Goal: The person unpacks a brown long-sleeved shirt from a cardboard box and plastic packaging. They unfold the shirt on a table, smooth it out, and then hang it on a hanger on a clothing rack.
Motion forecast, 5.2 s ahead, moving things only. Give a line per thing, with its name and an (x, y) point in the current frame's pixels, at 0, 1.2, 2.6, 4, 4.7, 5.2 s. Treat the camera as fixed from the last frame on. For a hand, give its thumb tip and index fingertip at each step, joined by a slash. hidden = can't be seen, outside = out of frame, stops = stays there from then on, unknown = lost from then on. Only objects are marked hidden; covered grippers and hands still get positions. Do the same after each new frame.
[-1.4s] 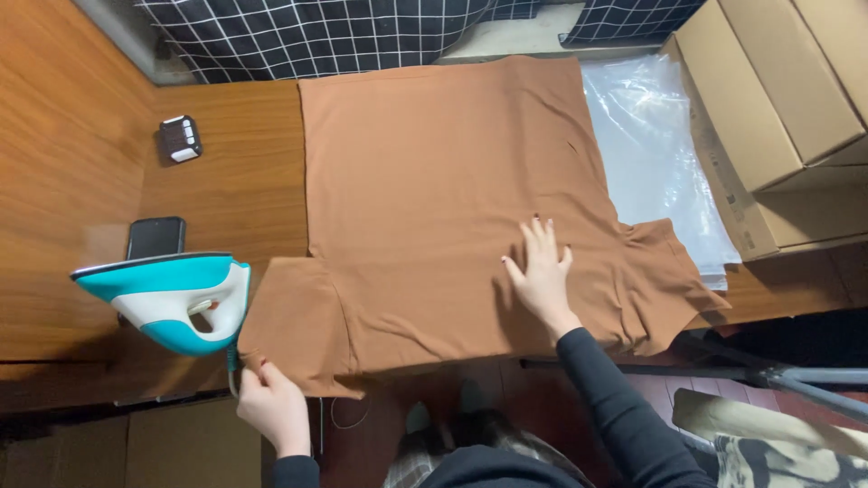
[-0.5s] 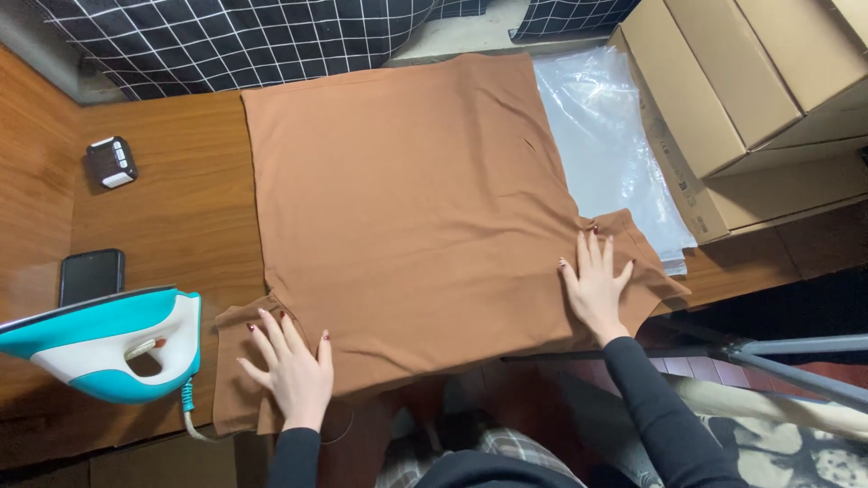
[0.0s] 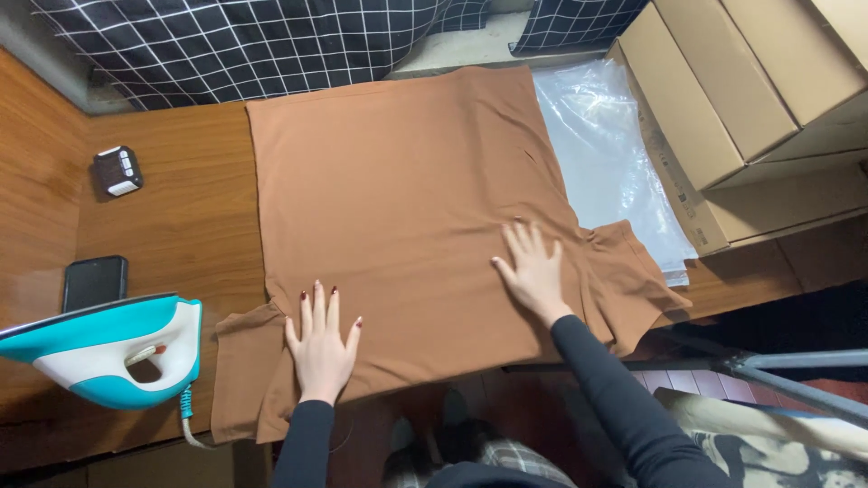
brown shirt: (418, 241) (411, 242) (413, 215) (411, 204) (414, 203) (423, 195)
left hand: (359, 322)/(335, 291) (320, 403)/(314, 390) (273, 281)/(249, 273) (417, 292)/(400, 293) (402, 300)/(398, 290) (364, 290)/(370, 288)
right hand: (492, 259)/(504, 229) (575, 342)/(615, 326) (569, 210)/(574, 211) (510, 235)/(515, 234) (510, 233)/(516, 227) (530, 252)/(530, 243)

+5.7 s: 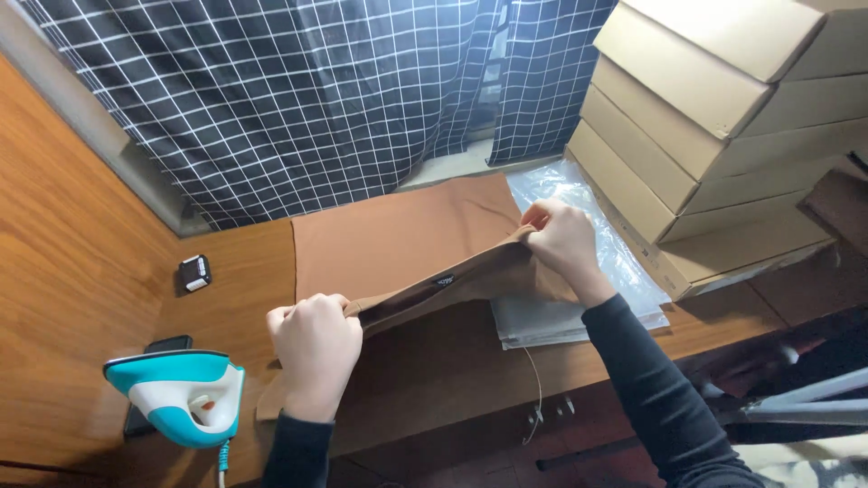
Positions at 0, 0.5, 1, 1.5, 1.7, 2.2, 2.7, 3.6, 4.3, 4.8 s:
brown shirt: (414, 258) outside outside hidden hidden hidden hidden hidden hidden hidden
left hand: (333, 319)/(350, 319) (157, 457)/(164, 446) unknown
right hand: (526, 233)/(522, 226) (606, 461)/(614, 464) unknown

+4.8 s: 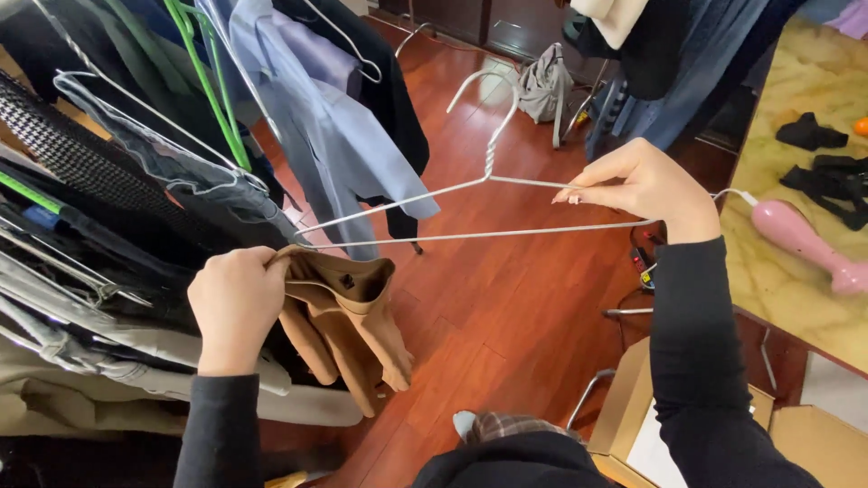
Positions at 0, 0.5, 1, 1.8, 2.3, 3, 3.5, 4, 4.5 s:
brown shirt: (346, 323) (359, 311) (374, 299) (374, 283) (375, 271) (378, 280) (409, 276) (423, 275) (419, 306)
white wire hanger: (488, 206) (483, 207) (419, 212) (374, 226) (347, 222) (321, 246) (318, 259) (366, 259) (381, 258)
left hand: (284, 264)/(280, 266) (287, 243)/(281, 236) (318, 231)/(318, 224) (373, 230)/(367, 226) (339, 202)/(331, 224) (310, 234)/(296, 258) (299, 253)/(295, 277) (355, 257)/(345, 284) (372, 258)/(369, 282)
right hand: (567, 199)/(560, 195) (571, 200)/(558, 196) (504, 199)/(499, 200) (451, 217)/(441, 220) (532, 139)/(498, 167) (479, 229)/(485, 230) (505, 189)/(527, 190) (497, 185)/(520, 177) (449, 239)/(483, 232)

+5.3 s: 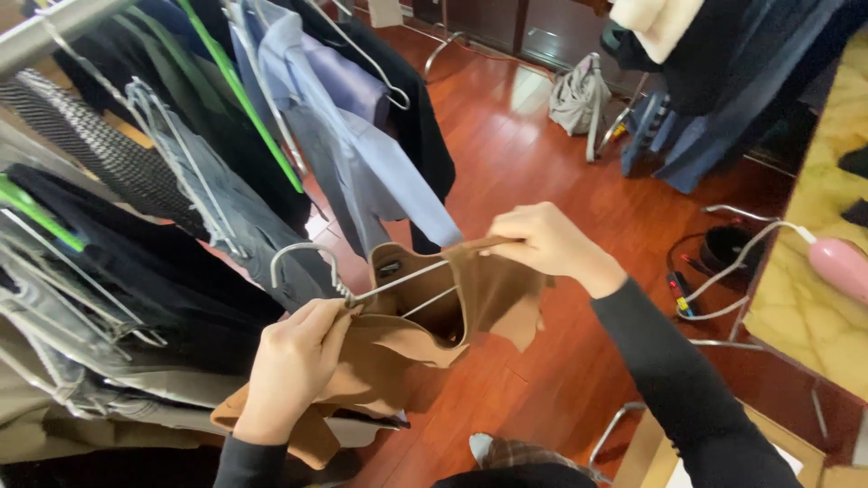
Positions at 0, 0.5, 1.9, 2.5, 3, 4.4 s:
brown shirt: (400, 350) (405, 338) (503, 318) (391, 309) (299, 294) hidden
white wire hanger: (364, 309) (384, 278) (484, 235) (309, 194) (140, 119) hidden
blue-gray jeans on a hanger: (237, 210) (237, 210) (232, 238) (159, 304) (163, 317) hidden
left hand: (343, 314)/(343, 317) (304, 313)/(307, 312) (172, 228)/(189, 236) (83, 305)/(104, 309) (93, 288)/(116, 308) outside
right hand: (485, 248)/(491, 256) (532, 230)/(543, 240) (612, 241)/(641, 252) (456, 198)/(514, 217) (235, 114)/(274, 121) outside

